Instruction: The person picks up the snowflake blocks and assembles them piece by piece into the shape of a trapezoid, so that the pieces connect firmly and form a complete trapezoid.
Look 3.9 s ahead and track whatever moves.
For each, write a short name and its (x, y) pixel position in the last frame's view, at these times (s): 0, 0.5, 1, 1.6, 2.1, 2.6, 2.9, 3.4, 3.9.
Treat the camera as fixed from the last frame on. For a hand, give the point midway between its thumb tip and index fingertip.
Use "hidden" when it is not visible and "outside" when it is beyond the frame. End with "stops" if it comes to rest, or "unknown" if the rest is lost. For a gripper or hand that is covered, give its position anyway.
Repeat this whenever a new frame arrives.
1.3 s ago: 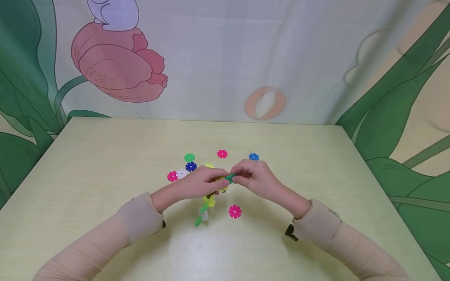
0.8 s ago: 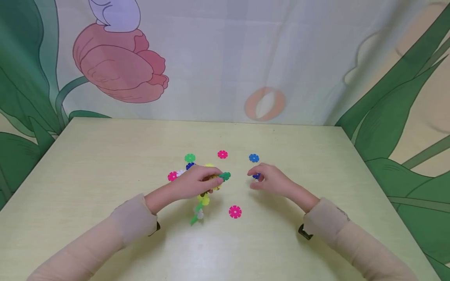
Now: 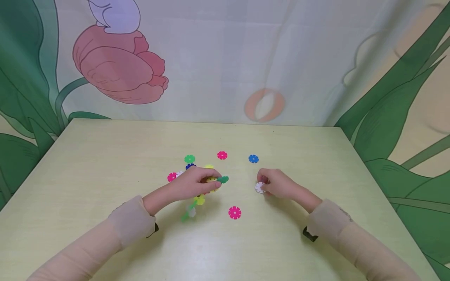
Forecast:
multicolored snowflake block chain: (201, 197) (205, 196) (206, 195) (206, 193) (207, 192) (207, 192) (209, 186) (208, 185) (197, 186)
white snowflake block: (260, 187) (245, 178) (238, 176) (236, 175) (236, 176) (235, 174) (236, 170) (231, 163) (217, 162)
left hand: (222, 183) (227, 182) (226, 180) (227, 179) (228, 180) (228, 178) (226, 172) (232, 163) (219, 161)
right hand: (256, 182) (243, 172) (236, 170) (234, 168) (233, 169) (232, 167) (234, 160) (234, 153) (250, 169)

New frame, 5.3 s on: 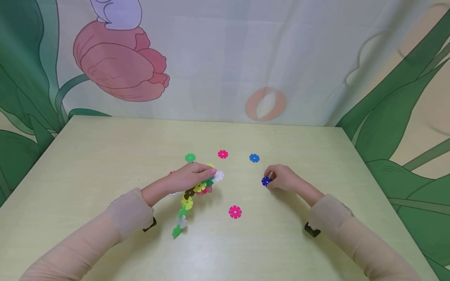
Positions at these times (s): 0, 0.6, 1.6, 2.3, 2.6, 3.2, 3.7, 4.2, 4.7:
white snowflake block: (219, 176) (220, 180) (224, 183) (224, 182) (223, 180) (222, 176) (213, 170) (209, 170) (206, 170)
dark blue snowflake block: (266, 181) (263, 181) (238, 180) (233, 179) (232, 178) (228, 172) (221, 164) (217, 164) (214, 163)
left hand: (217, 175) (220, 178) (226, 182) (226, 181) (225, 181) (223, 175) (214, 163) (211, 163) (209, 163)
right hand: (262, 179) (260, 178) (236, 177) (232, 176) (231, 175) (228, 168) (236, 181) (230, 202) (233, 210)

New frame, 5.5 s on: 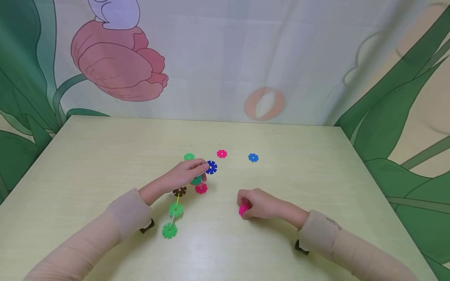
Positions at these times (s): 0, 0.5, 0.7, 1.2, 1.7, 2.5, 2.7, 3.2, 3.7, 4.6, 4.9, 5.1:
multicolored snowflake block chain: (180, 191) (184, 196) (192, 199) (198, 210) (217, 210) (225, 211) (224, 212) (222, 210) (231, 200) (209, 204) stops
white snowflake block: hidden hidden hidden (207, 179) (215, 180) (218, 181) (217, 183) (215, 179) (211, 179) (203, 178) (203, 178) hidden
dark blue snowflake block: (211, 167) (208, 164) (206, 161) (210, 170) (214, 170) (215, 171) (214, 173) (212, 170) (210, 174) (201, 166) stops
pink snowflake block: (243, 210) (243, 194) (241, 187) (234, 177) (228, 175) (223, 176) (222, 177) (219, 173) (221, 176) (212, 173) stops
left hand: (210, 168) (210, 163) (208, 160) (212, 168) (215, 168) (215, 170) (215, 171) (214, 168) (221, 178) (211, 171) (211, 172) (209, 176)
right hand: (239, 207) (241, 192) (241, 185) (234, 175) (228, 173) (224, 176) (223, 178) (220, 174) (221, 176) (252, 157) stops

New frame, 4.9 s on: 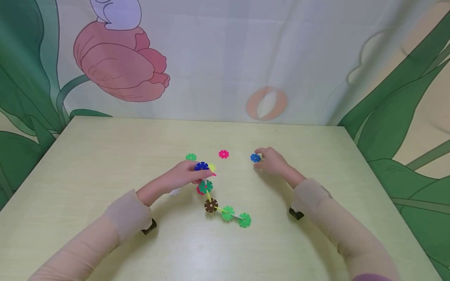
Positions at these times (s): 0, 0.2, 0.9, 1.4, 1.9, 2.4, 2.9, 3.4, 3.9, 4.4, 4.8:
multicolored snowflake block chain: (211, 205) (214, 206) (218, 209) (219, 206) (224, 206) (226, 204) (225, 206) (225, 208) (226, 206) (212, 207) (208, 206)
dark blue snowflake block: (202, 167) (202, 170) (201, 174) (201, 177) (206, 180) (209, 176) (207, 176) (209, 178) (207, 182) (191, 183) (186, 183)
pink snowflake block: (213, 174) (213, 177) (213, 179) (213, 180) (218, 183) (220, 179) (219, 179) (220, 182) (216, 184) (200, 183) (195, 184)
light blue snowflake block: (255, 158) (256, 158) (256, 164) (255, 172) (235, 179) (228, 181) (228, 179) (228, 181) (224, 184) (207, 183) (203, 183)
left hand: (212, 172) (210, 176) (211, 180) (213, 179) (218, 181) (221, 179) (219, 181) (221, 182) (224, 185) (207, 188) (204, 187)
right hand: (252, 157) (251, 159) (252, 163) (252, 169) (235, 176) (229, 178) (228, 176) (228, 178) (225, 180) (239, 161) (234, 155)

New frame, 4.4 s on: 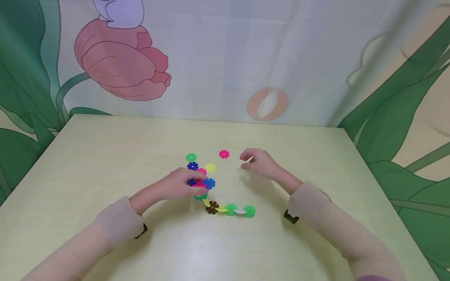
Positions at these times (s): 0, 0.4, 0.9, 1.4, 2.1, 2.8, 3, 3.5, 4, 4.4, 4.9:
dark blue snowflake block: (192, 183) (187, 183) (182, 183) (184, 183) (190, 178) (196, 178) (196, 178) (197, 178) stops
pink snowflake block: (200, 183) (195, 184) (191, 184) (192, 183) (198, 178) (203, 178) (204, 179) stops
pink snowflake block: (224, 154) (224, 154) (223, 154) (229, 162) (232, 175) (227, 176) (226, 176) (226, 175) (225, 177) stops
left hand: (207, 188) (204, 187) (199, 188) (199, 188) (208, 180) (212, 182) stops
right hand: (239, 162) (235, 156) (224, 153) (229, 160) (232, 171) (228, 174) (227, 175) (226, 176) (224, 177) stops

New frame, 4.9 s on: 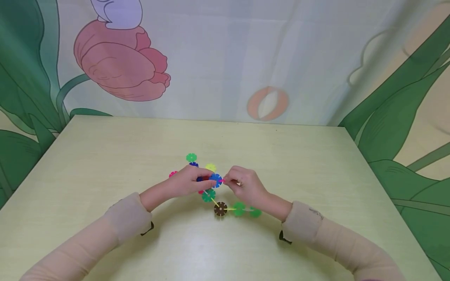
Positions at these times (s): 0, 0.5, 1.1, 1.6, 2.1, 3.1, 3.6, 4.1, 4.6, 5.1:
multicolored snowflake block chain: (221, 208) (220, 205) (191, 217) (174, 211) (176, 208) (204, 203) (211, 204) (210, 206) stops
dark blue snowflake block: (200, 180) (190, 196) hidden hidden hidden hidden hidden hidden hidden hidden
pink snowflake block: (206, 179) (199, 195) hidden hidden hidden hidden hidden hidden hidden hidden
light blue snowflake block: (216, 180) (211, 182) (183, 193) (165, 188) (167, 186) (199, 182) (205, 182) (205, 182) (205, 183) (201, 183)
pink snowflake block: (222, 181) (221, 183) (194, 195) (176, 191) (178, 188) (210, 184) (216, 184) (215, 184) (215, 185) (211, 184)
yellow snowflake block: (211, 167) (211, 167) (211, 167) (210, 167) (219, 169) (228, 178) (225, 182) (223, 183) (223, 183) (220, 182)
left hand: (214, 184) (219, 184) (197, 195) (181, 191) (182, 187) (211, 186) (217, 186) (217, 187) (216, 188) (213, 186)
right hand: (223, 181) (220, 182) (220, 170) (210, 165) (218, 169) (228, 174) (226, 178) stops

